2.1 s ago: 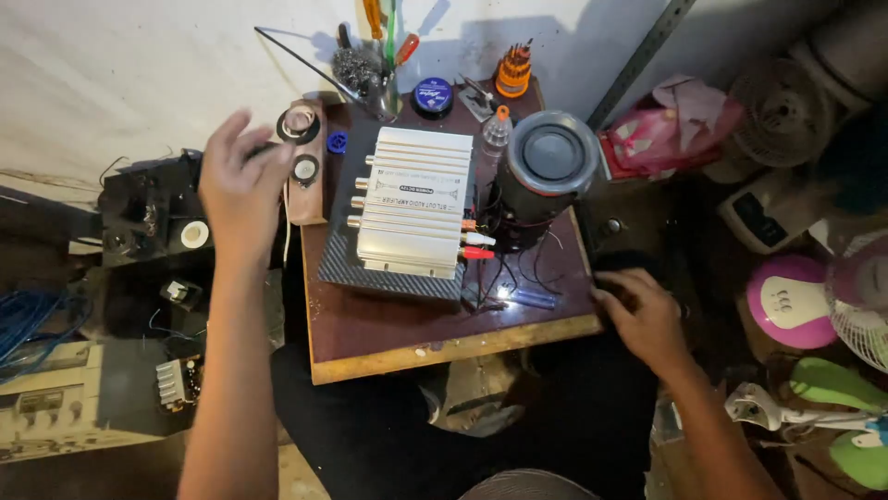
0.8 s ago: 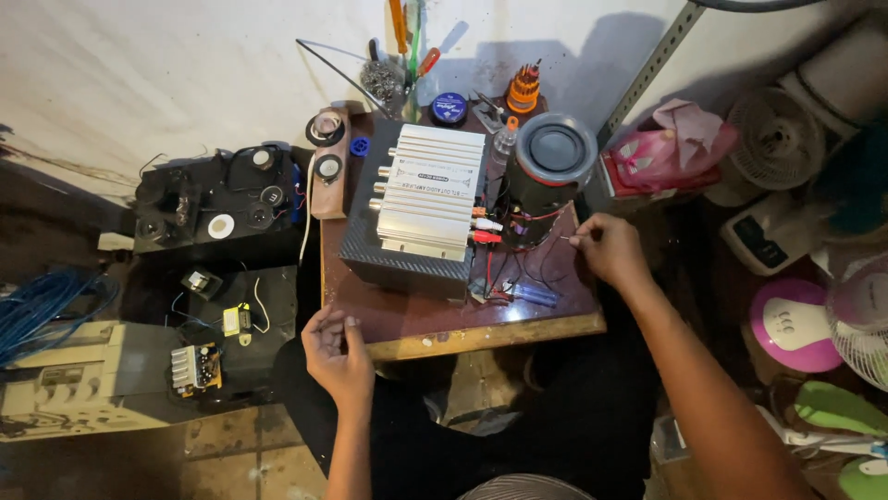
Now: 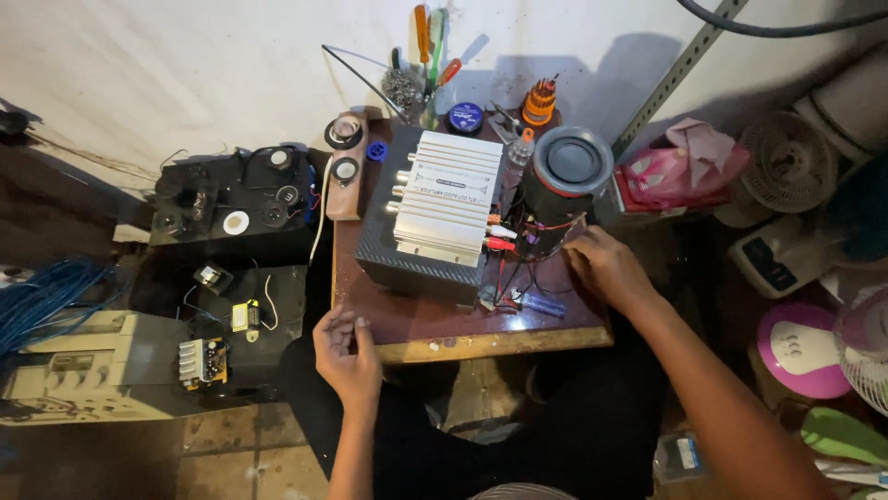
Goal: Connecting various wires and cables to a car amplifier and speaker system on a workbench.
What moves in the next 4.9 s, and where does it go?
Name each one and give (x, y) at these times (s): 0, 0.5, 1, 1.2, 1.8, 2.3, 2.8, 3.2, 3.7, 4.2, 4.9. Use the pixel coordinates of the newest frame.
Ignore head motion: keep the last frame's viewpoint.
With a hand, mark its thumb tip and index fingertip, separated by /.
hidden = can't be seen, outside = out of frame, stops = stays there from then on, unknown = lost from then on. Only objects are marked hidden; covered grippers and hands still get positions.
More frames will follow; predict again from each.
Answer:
black cylindrical speaker with grey top: (563, 185) (563, 185) (563, 185) (563, 185) (563, 185) (560, 183) (563, 176) (573, 169) stops
short thin black wire: (555, 251) (533, 294) (497, 362) (466, 377) (442, 347) (460, 349) (454, 360) (458, 363) (459, 361) (458, 368) (555, 307)
yellow and white speaker leads: hidden hidden hidden hidden hidden hidden hidden (522, 240) (522, 240) (519, 239) (545, 247)
left hand: (356, 323)/(341, 311) (424, 360)/(429, 361) (488, 385)/(501, 383) (452, 379)/(475, 389) (431, 357)/(451, 374) (451, 365)/(471, 379) (446, 369)/(463, 386) (449, 370)/(466, 387) (453, 369)/(473, 385) (457, 377)/(476, 392) (554, 317)/(565, 319)
right hand: (568, 252)/(564, 250) (612, 289)/(605, 281) (511, 351)/(503, 343) (553, 300)/(548, 285) (565, 274)/(559, 274) (521, 247)/(571, 211) (527, 241)/(562, 192) (543, 242)/(547, 192) (596, 236)/(596, 236) (524, 251)/(526, 240) (571, 262)/(570, 258)

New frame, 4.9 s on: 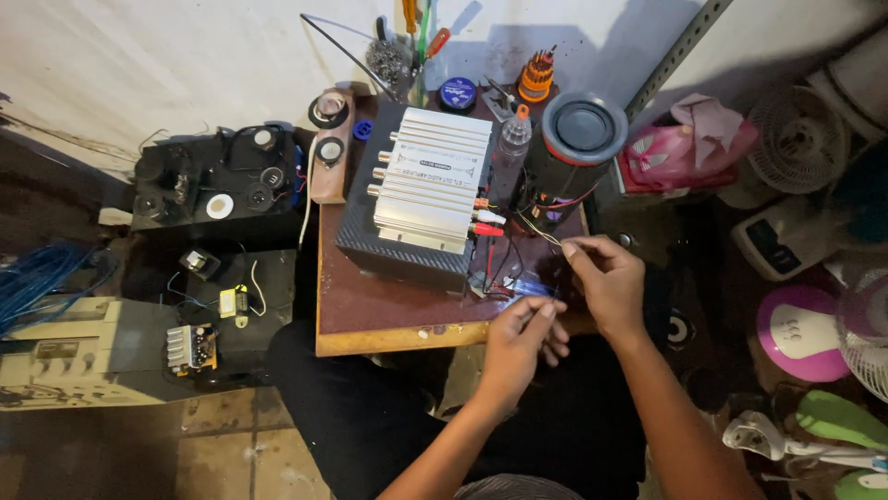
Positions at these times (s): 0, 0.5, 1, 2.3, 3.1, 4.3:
short thin black wire: (552, 296) (550, 254) (550, 255) (553, 257) stops
left hand: (550, 307)/(562, 309) (546, 248)/(551, 253) (547, 247)/(551, 257) (551, 253)/(558, 256) (561, 264)/(579, 273) (560, 266)/(568, 273)

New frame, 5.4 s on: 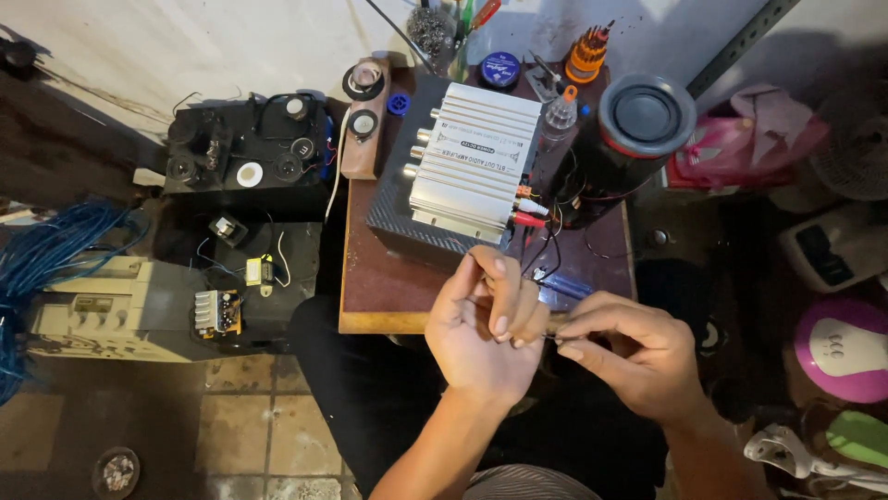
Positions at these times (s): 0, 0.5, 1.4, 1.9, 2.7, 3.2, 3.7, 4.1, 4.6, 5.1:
short thin black wire: (547, 333) (499, 294) (539, 302) (542, 303) (555, 302) (554, 299) (556, 313) (551, 314) (527, 319) hidden
left hand: (475, 257)/(496, 282) (481, 290)/(522, 305) (534, 319)/(538, 368) (541, 317)/(546, 369) (550, 314)/(553, 362) (551, 312)/(541, 277) (534, 312)/(543, 311) (528, 312)/(537, 314) (518, 324)/(508, 310) (367, 259)/(343, 254)
right hand: (561, 350)/(561, 335) (577, 326)/(579, 326) (553, 311)/(543, 290) (553, 305)/(549, 291) (569, 294)/(563, 287) (574, 292)/(566, 295) (576, 300)/(565, 306) (576, 308)/(564, 310) (605, 279)/(599, 286) (636, 260)/(644, 232)

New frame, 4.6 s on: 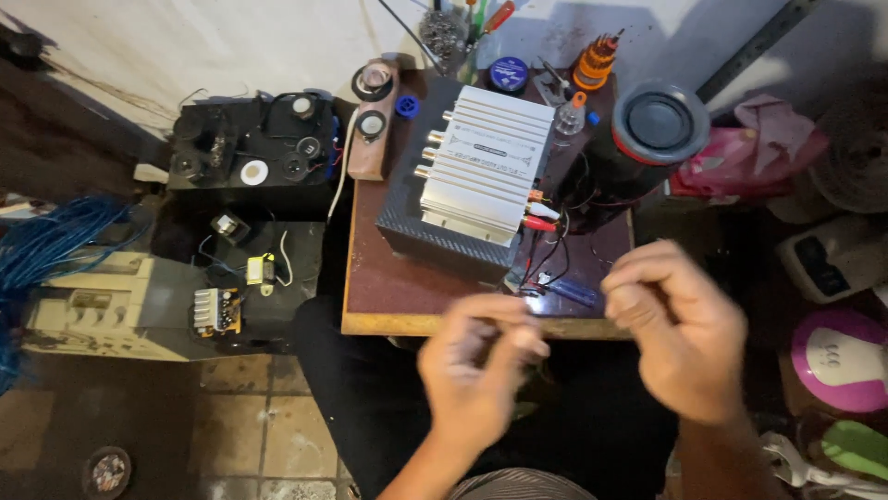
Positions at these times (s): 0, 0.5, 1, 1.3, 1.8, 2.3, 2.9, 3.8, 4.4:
short thin black wire: (538, 322) hidden hidden hidden hidden (533, 328) (570, 325) (594, 261) (597, 251)
yellow and white speaker leads: (566, 222) (566, 222) (566, 222) (566, 222) (566, 222) (566, 222) (573, 223) (590, 230) (587, 227)
left hand: (530, 328)/(520, 313) (373, 261)/(348, 255) (381, 246)/(365, 237) (379, 249)/(358, 240) (456, 321)/(460, 326) (519, 330)/(535, 325) (567, 330)/(570, 332) (587, 262)/(593, 263) (588, 258)/(591, 260)
right hand: (617, 284)/(609, 292) (640, 267)/(648, 239) (628, 267)/(624, 265) (629, 271)/(622, 270) (636, 320)/(627, 320) (596, 305)/(581, 294) (583, 249)/(579, 237) (626, 248)/(627, 233) (618, 247)/(617, 243)

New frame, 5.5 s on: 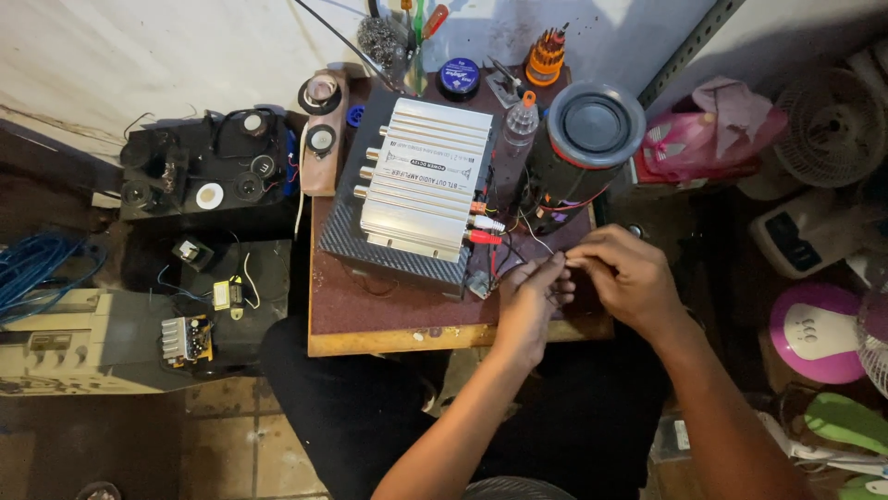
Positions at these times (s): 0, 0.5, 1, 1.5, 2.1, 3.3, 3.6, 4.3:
right hand: (571, 252)/(566, 252) (569, 251)/(566, 245) (575, 259)/(572, 259) (584, 251)/(577, 249) (577, 256)/(573, 255) (586, 261)/(576, 263) (572, 264)/(574, 260) (584, 256)/(572, 256)

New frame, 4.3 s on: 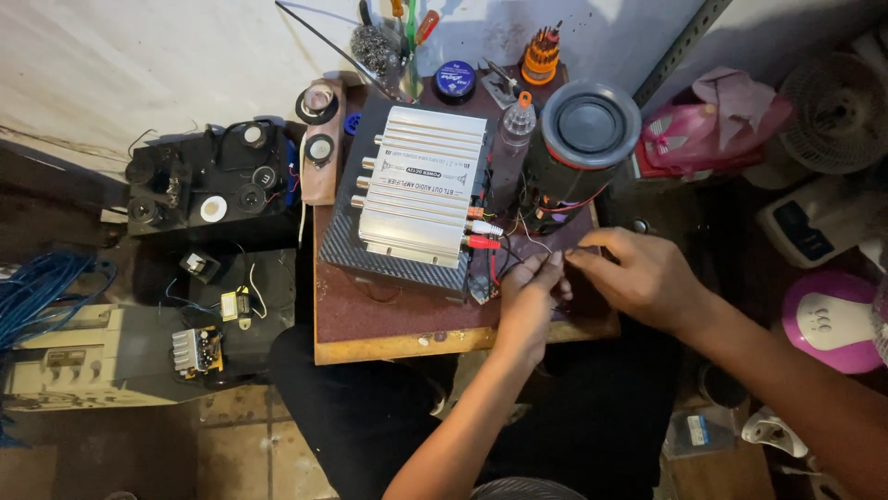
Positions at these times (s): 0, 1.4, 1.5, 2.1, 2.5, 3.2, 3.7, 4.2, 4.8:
short thin black wire: (562, 254) (564, 253) (567, 256) (566, 256) (569, 255) (568, 255) (569, 253) (559, 303) (548, 302)
left hand: (560, 254)/(569, 260) (561, 256)/(570, 263) (562, 256)/(574, 264) (563, 256)/(575, 263) (566, 255)/(577, 259) (565, 253)/(576, 258) (564, 255)/(572, 261) (573, 283)/(588, 291) (561, 281)/(585, 279)
right hand: (585, 255)/(573, 255) (581, 261)/(568, 255) (589, 258)/(575, 258) (582, 263)/(576, 261) (580, 260)/(576, 259) (583, 254)/(577, 248) (586, 258)/(575, 253) (585, 280)/(577, 265) (559, 311)/(545, 301)

